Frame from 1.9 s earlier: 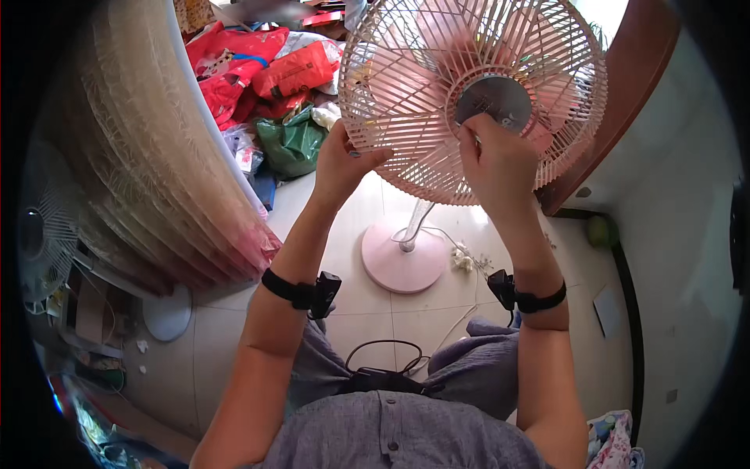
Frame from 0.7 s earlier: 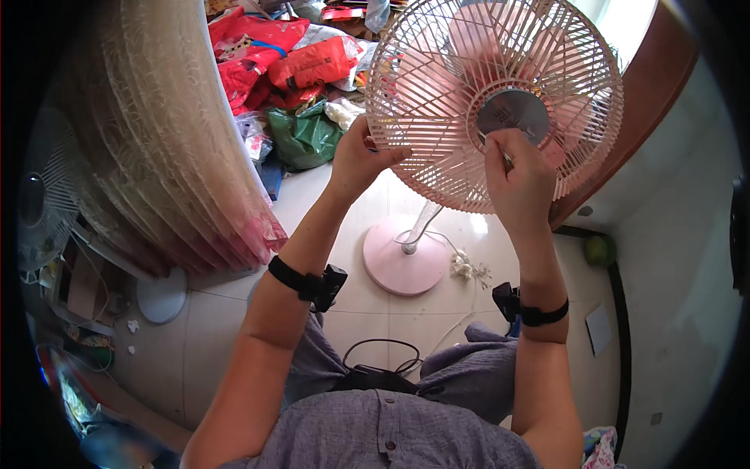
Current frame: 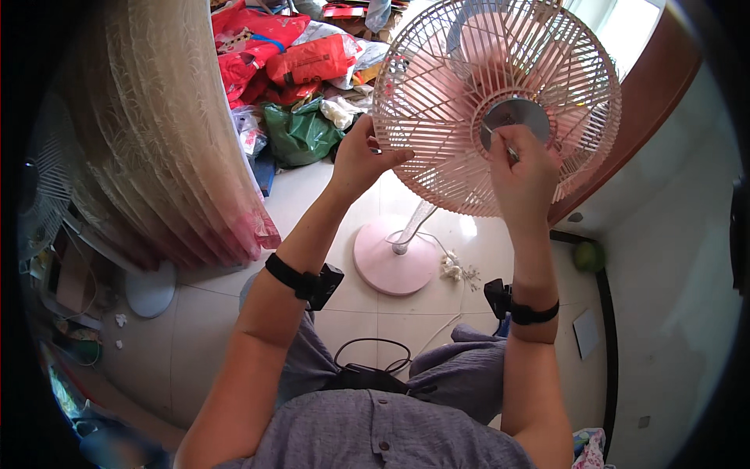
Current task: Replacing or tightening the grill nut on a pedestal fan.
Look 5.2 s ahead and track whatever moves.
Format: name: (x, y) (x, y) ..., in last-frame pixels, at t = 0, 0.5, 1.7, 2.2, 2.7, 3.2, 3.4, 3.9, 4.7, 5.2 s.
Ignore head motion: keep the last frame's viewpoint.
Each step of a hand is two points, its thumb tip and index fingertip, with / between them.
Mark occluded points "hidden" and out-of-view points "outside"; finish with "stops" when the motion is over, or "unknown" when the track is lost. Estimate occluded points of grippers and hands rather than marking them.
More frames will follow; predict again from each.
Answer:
small cotton swab: (490, 130) (492, 135) (483, 129) (482, 130) (480, 132) (479, 133) (494, 130) (517, 110) (502, 118) (489, 124)
right hand: (497, 135)/(501, 137) (495, 142)/(497, 143) (496, 122)/(501, 124) (492, 132)/(496, 128) (488, 117)/(492, 119) (483, 135)/(493, 139) (495, 138)/(503, 141) (522, 115)/(526, 113) (505, 122)/(511, 123) (499, 125)/(506, 129)

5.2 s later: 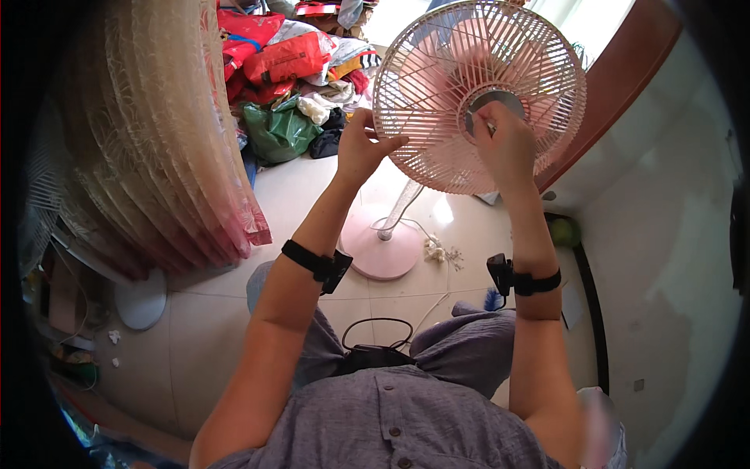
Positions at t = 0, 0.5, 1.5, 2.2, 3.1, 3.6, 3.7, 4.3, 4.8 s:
small cotton swab: (471, 113) (480, 110) (499, 105) (491, 89) (505, 92) (508, 90) (507, 90) (505, 89) (512, 90)
right hand: (480, 113)/(486, 116) (480, 96)/(485, 98) (503, 107)/(506, 106) (498, 89)/(501, 90) (512, 90)/(518, 93) (517, 91)/(519, 92) (517, 93)/(519, 94) (514, 88)/(519, 89) (520, 91)/(521, 92)

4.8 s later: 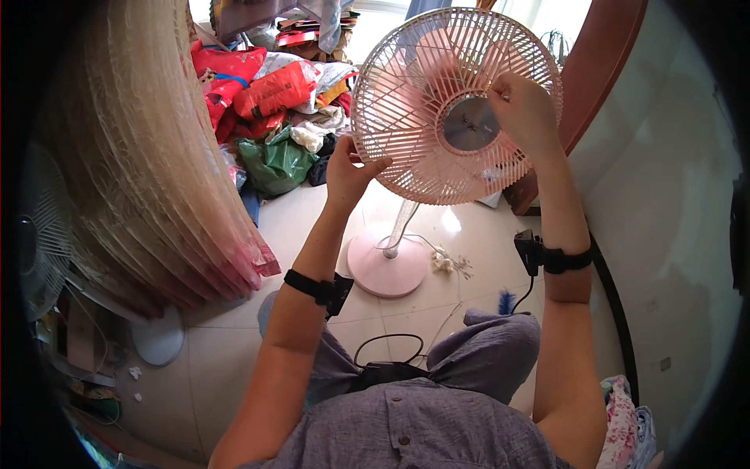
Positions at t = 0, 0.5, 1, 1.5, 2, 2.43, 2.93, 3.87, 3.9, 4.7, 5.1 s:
small cotton swab: (486, 91) (486, 94) (496, 96) (511, 102) (490, 92) (503, 98) (520, 108) (498, 111) (502, 111) (506, 106) (500, 109)
left hand: (389, 159)/(366, 145) (391, 159)/(367, 144) (390, 159)/(368, 143) (388, 157)/(368, 141) (384, 158)/(365, 141) (381, 159)/(362, 136) (377, 159)/(356, 131) (366, 161)/(348, 130) stops
right hand: (494, 91)/(496, 92) (494, 93)/(498, 91) (505, 97)/(508, 97) (516, 103)/(518, 102) (497, 95)/(499, 94) (512, 101)/(514, 100) (522, 112)/(525, 112) (502, 112)/(505, 113) (502, 112)/(506, 114) (509, 116)/(513, 118) (503, 111)/(507, 112)

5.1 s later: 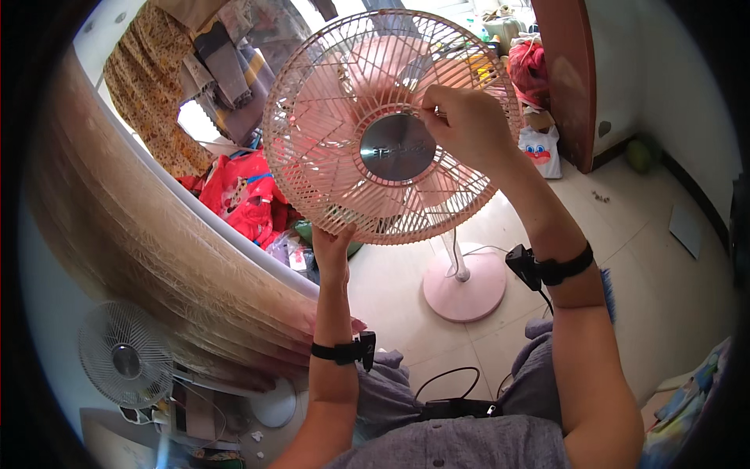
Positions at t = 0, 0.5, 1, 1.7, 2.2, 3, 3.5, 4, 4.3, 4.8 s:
small cotton swab: (420, 110) (434, 126) (430, 123) (426, 126) (436, 136) (428, 142) (439, 114) (427, 156) (428, 121) (428, 171)
right hand: (424, 110)/(430, 107) (445, 130)/(445, 130) (438, 129)/(441, 127) (440, 143)/(441, 139) (443, 148)/(450, 149) (440, 158)/(441, 154) (450, 123)/(453, 125) (437, 167)/(440, 169) (439, 131)/(441, 129) (433, 179)/(438, 178)

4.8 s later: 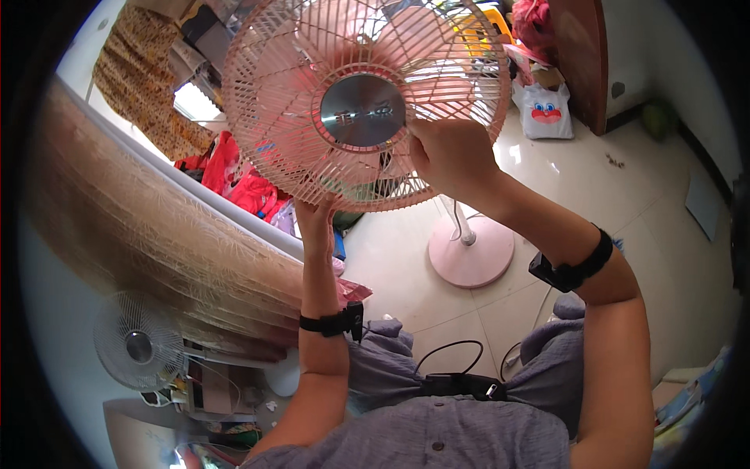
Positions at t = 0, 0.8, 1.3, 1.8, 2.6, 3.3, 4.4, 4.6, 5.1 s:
small cotton swab: (407, 130) (392, 145) (419, 108) (402, 135) (376, 125) (400, 121) (402, 124) (433, 113) (412, 130)
left hand: (334, 192)/(312, 173) (334, 191)/(315, 175) (337, 189)/(319, 172) (342, 187)/(321, 169) (354, 178)/(336, 169) (358, 176)/(342, 169) (358, 176)/(342, 172) stops
right hand: (413, 139)/(419, 138) (405, 154)/(408, 153) (425, 113)/(430, 115) (406, 137)/(419, 141) (382, 139)/(395, 141) (400, 127)/(414, 127) (403, 128)/(420, 128) (437, 118)/(451, 118) (417, 134)/(426, 133)

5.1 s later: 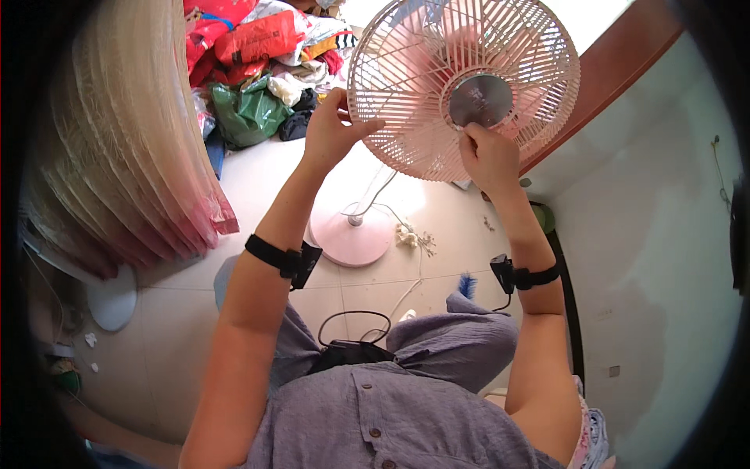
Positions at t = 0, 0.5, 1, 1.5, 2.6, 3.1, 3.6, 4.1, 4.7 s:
small cotton swab: (462, 129) (521, 111) (453, 133) (500, 120) (523, 123) (526, 104) (516, 115) (518, 119) (523, 109)
left hand: (383, 123)/(361, 108) (376, 121)/(357, 100) (375, 122)/(357, 99) (375, 120)/(357, 98) (370, 119)/(353, 96) stops
right hand: (465, 135)/(469, 139) (526, 114)/(531, 120) (459, 147)/(462, 149) (504, 136)/(505, 135) (527, 131)/(523, 128) (527, 105)/(522, 102) (518, 118)/(522, 112) (514, 115)/(518, 106) (518, 103)/(521, 96)

